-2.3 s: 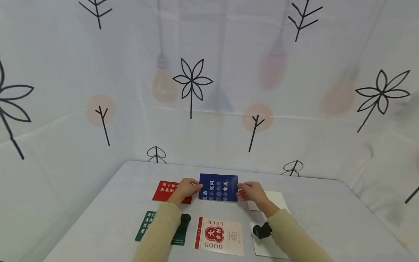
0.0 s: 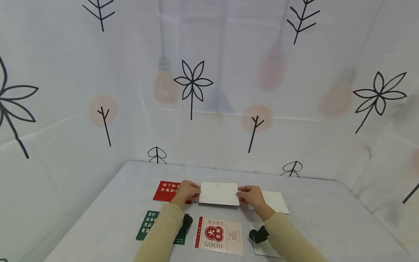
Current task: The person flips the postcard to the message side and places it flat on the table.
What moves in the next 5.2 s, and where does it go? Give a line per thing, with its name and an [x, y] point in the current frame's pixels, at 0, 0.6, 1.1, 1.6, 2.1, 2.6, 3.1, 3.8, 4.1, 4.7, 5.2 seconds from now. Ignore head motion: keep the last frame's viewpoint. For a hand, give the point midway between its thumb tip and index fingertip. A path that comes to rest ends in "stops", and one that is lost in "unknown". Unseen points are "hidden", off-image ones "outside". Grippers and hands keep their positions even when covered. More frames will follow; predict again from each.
left hand: [206, 191] [206, 194] [206, 195] [206, 194] [205, 191] [207, 194] [209, 199] [210, 208] [207, 215] [206, 225] [205, 227]
right hand: [244, 193] [242, 197] [243, 198] [242, 198] [241, 198] [239, 200] [238, 205] [239, 215] [242, 220] [246, 231] [247, 234]

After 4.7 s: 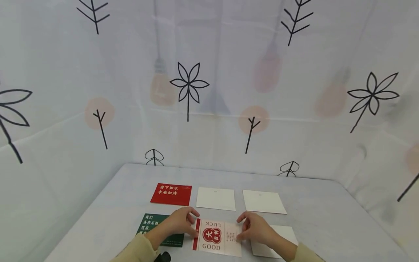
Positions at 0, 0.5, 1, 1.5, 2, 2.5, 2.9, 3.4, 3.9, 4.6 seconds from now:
cream and red GOOD LUCK postcard: [217, 237] [217, 237] [217, 236] [217, 235] [217, 232] [219, 224] [219, 219] [219, 219] [218, 225] [218, 228]
left hand: [204, 227] [203, 229] [203, 228] [204, 228] [203, 224] [203, 223] stops
right hand: [243, 232] [245, 235] [245, 233] [243, 231] [244, 228] [245, 228] [247, 224] stops

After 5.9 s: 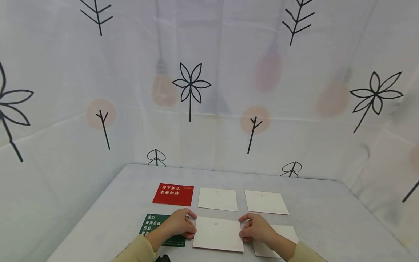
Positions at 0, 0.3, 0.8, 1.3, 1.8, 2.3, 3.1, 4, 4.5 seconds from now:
left hand: [203, 226] [203, 226] [203, 226] [203, 225] [199, 216] [195, 212] [184, 206] [172, 198] [165, 195]
right hand: [246, 231] [245, 232] [245, 232] [245, 230] [242, 223] [236, 216] [223, 211] [211, 205] [207, 201]

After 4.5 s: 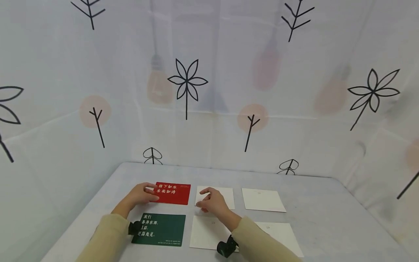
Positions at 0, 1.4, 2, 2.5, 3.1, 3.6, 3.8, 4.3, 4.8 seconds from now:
red postcard with white back: [171, 194] [171, 192] [171, 191] [168, 188] [168, 184] [168, 181] [168, 182] [169, 185] [168, 187]
left hand: [162, 194] [159, 191] [158, 193] [157, 192] [155, 184] stops
right hand: [204, 200] [193, 193] [192, 195] [193, 190] [194, 183] [194, 182] [194, 183] [194, 186] [193, 187]

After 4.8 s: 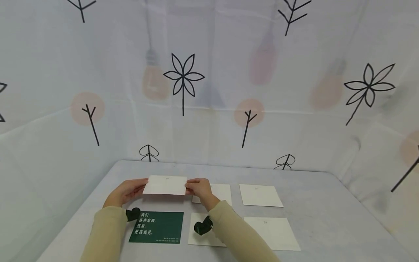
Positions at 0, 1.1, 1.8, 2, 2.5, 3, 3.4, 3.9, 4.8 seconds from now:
left hand: [152, 181] [152, 189] [153, 189] [153, 189] [152, 188] [151, 188] [150, 191] [149, 200] [145, 223]
right hand: [191, 184] [189, 191] [189, 192] [189, 192] [189, 189] [188, 193] [185, 199] [185, 207] [186, 222]

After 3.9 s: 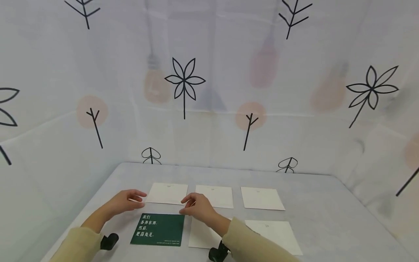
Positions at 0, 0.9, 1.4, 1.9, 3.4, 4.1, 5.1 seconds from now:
green postcard with white back: [158, 229] [158, 229] [158, 229] [159, 228] [155, 214] [153, 218] hidden
left hand: [150, 202] [146, 225] [144, 227] [144, 227] [137, 216] [138, 217] unknown
right hand: [186, 209] [187, 225] [187, 230] [187, 228] [183, 217] [182, 222] unknown

